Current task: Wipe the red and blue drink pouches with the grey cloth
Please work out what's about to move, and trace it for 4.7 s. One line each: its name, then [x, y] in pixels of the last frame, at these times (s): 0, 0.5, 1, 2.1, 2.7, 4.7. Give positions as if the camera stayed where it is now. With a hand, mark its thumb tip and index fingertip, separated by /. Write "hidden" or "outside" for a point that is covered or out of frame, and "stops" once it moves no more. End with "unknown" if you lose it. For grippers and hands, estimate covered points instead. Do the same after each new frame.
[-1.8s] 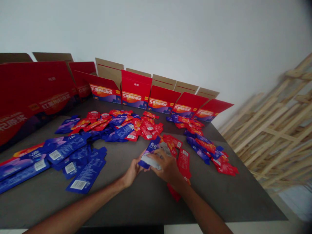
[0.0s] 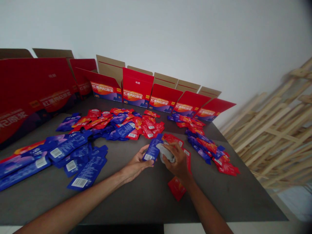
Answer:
grey cloth: [166, 153] [157, 156] [162, 150] [158, 158] [165, 155] [179, 128]
blue drink pouch: [153, 150] [152, 151] [154, 156] [152, 150] [153, 153] hidden
left hand: [155, 162]/[152, 146] [148, 161]/[151, 147] [149, 164]/[155, 150] [145, 152]/[151, 144] [147, 152]/[154, 146] [151, 158]/[158, 156]
right hand: [164, 154]/[162, 146] [155, 163]/[150, 153] [163, 153]/[159, 144] [154, 166]/[149, 156] [162, 151]/[161, 145] [183, 117]/[182, 118]

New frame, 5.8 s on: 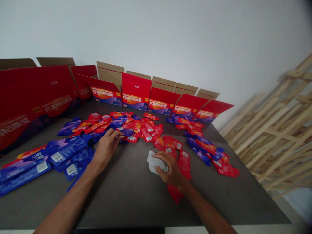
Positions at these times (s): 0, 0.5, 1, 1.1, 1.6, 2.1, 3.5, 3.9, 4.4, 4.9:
grey cloth: [156, 162] [150, 169] [153, 171] [152, 170] [166, 156] [153, 166] [156, 162] [152, 169] [153, 167] [155, 163]
blue drink pouch: [124, 133] [140, 154] [144, 156] [144, 156] [145, 159] [146, 159] [147, 165] [147, 161] [147, 164] [147, 165]
left hand: [123, 137]/[124, 136] [135, 146]/[133, 146] [139, 149]/[150, 151] [139, 149]/[150, 151] [141, 151]/[152, 154] [143, 152]/[154, 157] [147, 155]/[154, 157] [144, 153]/[155, 157] [145, 154]/[153, 158] [147, 155]/[154, 158]
right hand: [155, 168]/[153, 159] [148, 170]/[145, 161] [149, 166]/[147, 163] [150, 165]/[148, 160] [169, 155]/[172, 149] [150, 177]/[143, 171] [154, 168]/[148, 161] [150, 177]/[143, 170] [152, 173]/[146, 166] [153, 168]/[148, 162]

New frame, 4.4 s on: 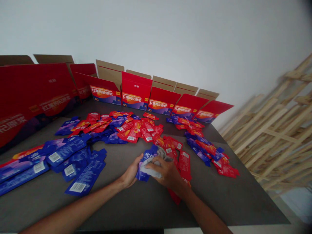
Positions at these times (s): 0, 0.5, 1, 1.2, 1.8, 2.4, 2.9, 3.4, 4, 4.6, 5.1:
grey cloth: [154, 167] [155, 163] [162, 158] [153, 162] [153, 163] [152, 170] [153, 166] [155, 164] [153, 171] [154, 169] [154, 164]
blue drink pouch: [147, 164] [147, 166] [146, 166] [139, 169] [141, 174] [141, 168] [142, 170] [142, 173] [142, 170] [142, 171] [143, 173]
left hand: [145, 154]/[154, 158] [147, 155]/[154, 159] [148, 155]/[150, 154] [143, 152]/[149, 159] [144, 155]/[155, 157] [141, 151]/[150, 153] [141, 151]/[153, 154] [143, 153]/[154, 160] [142, 152]/[153, 153] stops
right hand: [152, 173]/[146, 167] [154, 168]/[148, 162] [161, 164]/[159, 158] [153, 172]/[149, 165] [149, 171]/[145, 164] [146, 184]/[140, 178] [149, 176]/[143, 170] [151, 171]/[146, 164] [147, 186]/[141, 178] [149, 182]/[143, 174] [152, 169]/[147, 162]

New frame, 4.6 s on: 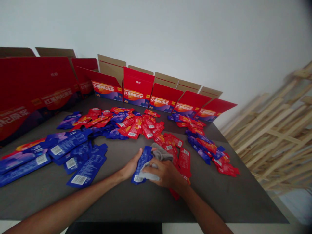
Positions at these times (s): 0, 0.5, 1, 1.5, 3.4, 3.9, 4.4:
grey cloth: [154, 165] [155, 160] [153, 167] [160, 159] [188, 131] hidden hidden
left hand: [143, 148]/[155, 150] [144, 150]/[154, 151] [143, 147]/[154, 149] [145, 151]/[154, 154] [144, 147]/[149, 148] [144, 148]/[149, 149] [147, 154]/[151, 151]
right hand: [149, 178]/[143, 170] [153, 165]/[148, 158] [147, 182]/[141, 175] [158, 164]/[155, 150] [195, 121]/[195, 121] unknown

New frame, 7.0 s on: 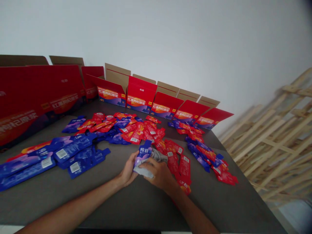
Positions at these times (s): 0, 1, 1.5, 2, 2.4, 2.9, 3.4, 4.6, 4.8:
grey cloth: [150, 164] [154, 161] [153, 162] [153, 165] [152, 169] [152, 165] [154, 162] [163, 157] [164, 158]
blue drink pouch: [143, 157] [146, 166] [145, 165] [145, 165] [145, 163] [144, 165] [145, 165] [146, 168] [146, 164]
left hand: [141, 152]/[147, 155] [146, 157]/[149, 160] [145, 156]/[147, 160] [145, 156]/[148, 160] [144, 156]/[148, 161] [145, 156]/[147, 160] [145, 156]/[148, 159] [148, 160]/[151, 160] [147, 158]/[148, 156]
right hand: [144, 175]/[139, 166] [151, 166]/[148, 156] [149, 167]/[148, 157] [148, 171]/[145, 160] [146, 178]/[142, 167] [149, 171]/[146, 161] [151, 167]/[148, 157] [163, 158]/[162, 150] [163, 160]/[162, 152]

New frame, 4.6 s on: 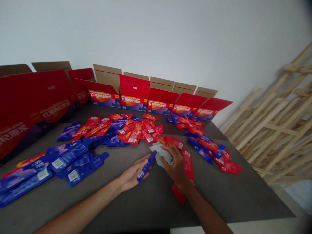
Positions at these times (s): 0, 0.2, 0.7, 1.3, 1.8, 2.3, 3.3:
grey cloth: [163, 155] [164, 155] [153, 168] [153, 166] [157, 158] [153, 166] [157, 158]
blue drink pouch: [146, 168] [146, 164] [146, 159] [147, 161] [149, 165] [147, 160] [148, 163]
left hand: [148, 159]/[151, 159] [147, 158]/[148, 156] [144, 155]/[147, 152] [145, 155]/[149, 154] [147, 157]/[151, 155] [144, 154]/[148, 154] [145, 156]/[149, 154]
right hand: [163, 156]/[161, 148] [163, 158]/[161, 150] [146, 181]/[141, 172] [150, 174]/[145, 165] [157, 163]/[152, 153] [151, 175]/[145, 165] [157, 163]/[153, 154]

